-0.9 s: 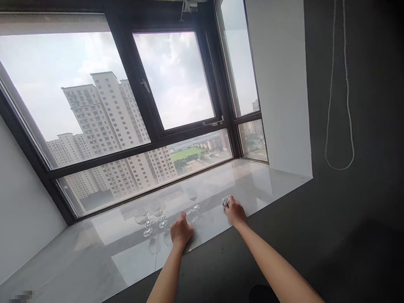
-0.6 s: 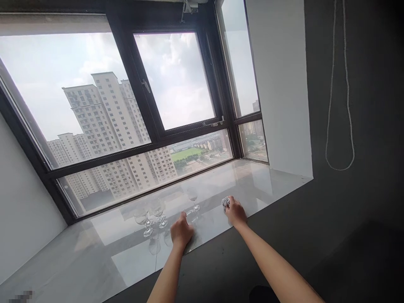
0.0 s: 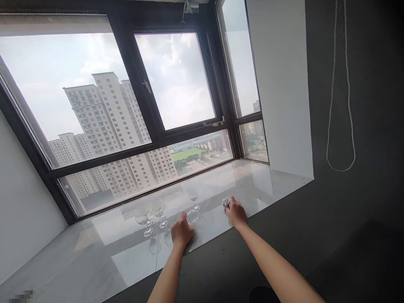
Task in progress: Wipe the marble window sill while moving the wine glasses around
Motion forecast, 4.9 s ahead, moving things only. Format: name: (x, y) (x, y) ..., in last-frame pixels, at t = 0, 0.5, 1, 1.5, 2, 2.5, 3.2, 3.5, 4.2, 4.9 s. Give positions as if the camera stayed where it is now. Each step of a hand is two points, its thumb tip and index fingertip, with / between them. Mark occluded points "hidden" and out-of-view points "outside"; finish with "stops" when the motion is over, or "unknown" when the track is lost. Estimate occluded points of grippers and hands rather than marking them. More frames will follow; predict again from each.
left hand: (186, 226)/(186, 218) (187, 226)/(186, 218) (187, 226)/(186, 218) (187, 226)/(186, 218) (187, 226)/(186, 218) (187, 226)/(186, 218) (186, 227)/(186, 218) (186, 226)/(186, 218) (186, 226)/(186, 218) (194, 223)/(194, 214)

